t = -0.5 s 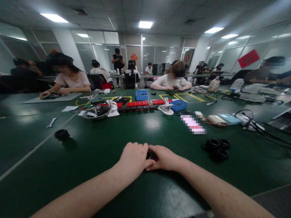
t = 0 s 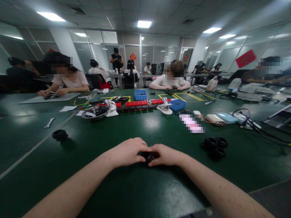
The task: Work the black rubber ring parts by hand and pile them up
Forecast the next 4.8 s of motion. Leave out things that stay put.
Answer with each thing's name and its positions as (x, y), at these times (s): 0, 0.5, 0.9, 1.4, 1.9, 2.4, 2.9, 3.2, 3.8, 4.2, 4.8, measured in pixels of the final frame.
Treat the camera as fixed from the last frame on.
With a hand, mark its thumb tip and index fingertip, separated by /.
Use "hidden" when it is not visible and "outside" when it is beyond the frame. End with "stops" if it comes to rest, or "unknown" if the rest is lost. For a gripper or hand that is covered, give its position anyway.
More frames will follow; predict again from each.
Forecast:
left hand: (144, 161)/(154, 153) (154, 158)/(145, 153) (154, 159)/(148, 150) (152, 158)/(146, 152) (156, 160)/(147, 149) (151, 160)/(152, 153) (157, 156)/(147, 148) (148, 160)/(155, 154) (155, 156)/(146, 152) (150, 157)/(156, 153) (154, 157)/(146, 153)
right hand: (149, 167)/(145, 158) (148, 168)/(148, 156) (150, 171)/(143, 153) (148, 168)/(145, 154) (149, 170)/(144, 153) (149, 168)/(145, 155) (148, 169)/(143, 152) (152, 170)/(146, 157) (146, 169)/(147, 154) (151, 166)/(148, 157) (148, 168)/(145, 155)

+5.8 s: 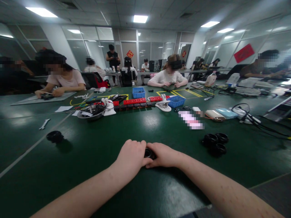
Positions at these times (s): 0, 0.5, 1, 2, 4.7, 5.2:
left hand: (151, 160)/(144, 152) (153, 156)/(148, 146) (147, 159)/(156, 155) (147, 162)/(155, 154) (148, 152)/(156, 141) (147, 161)/(151, 152)

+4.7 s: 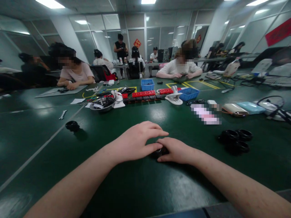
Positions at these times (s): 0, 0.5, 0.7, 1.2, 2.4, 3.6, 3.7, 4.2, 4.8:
black ring fitting: (160, 152) (157, 149) (157, 147) (157, 149) (159, 146) (158, 148) (157, 148) (157, 150) (156, 148)
left hand: (162, 146)/(171, 135) (158, 154)/(162, 146) (161, 152)/(156, 144) (155, 157)/(165, 147) (166, 148)/(155, 143) (165, 151)/(153, 144) (166, 150)/(152, 143) (156, 155)/(163, 148) (164, 154)/(154, 142)

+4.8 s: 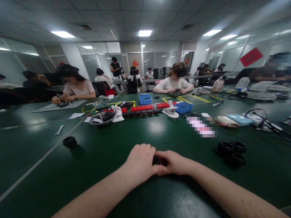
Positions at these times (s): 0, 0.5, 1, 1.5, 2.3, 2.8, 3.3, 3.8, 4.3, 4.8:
left hand: (165, 168)/(155, 156) (158, 167)/(154, 157) (166, 169)/(154, 153) (155, 168)/(164, 163) (165, 170)/(159, 155) (153, 171)/(164, 160) (166, 170)/(157, 157) (161, 170)/(160, 150) (160, 176)/(161, 151) (160, 174)/(161, 151)
right hand: (158, 176)/(153, 162) (154, 173)/(156, 162) (152, 175)/(150, 159) (159, 180)/(155, 165) (154, 180)/(153, 163) (161, 177)/(155, 165) (160, 184)/(156, 161) (169, 119)/(172, 115) (180, 117)/(184, 115) (182, 118)/(186, 116)

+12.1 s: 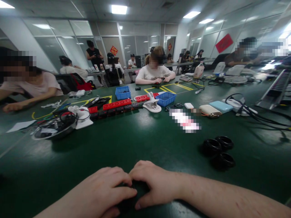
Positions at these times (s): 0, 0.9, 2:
left hand: (113, 204)/(139, 201) outside/(137, 185) outside/(126, 180)
right hand: (138, 207)/(126, 190) outside/(127, 191) outside/(119, 190)

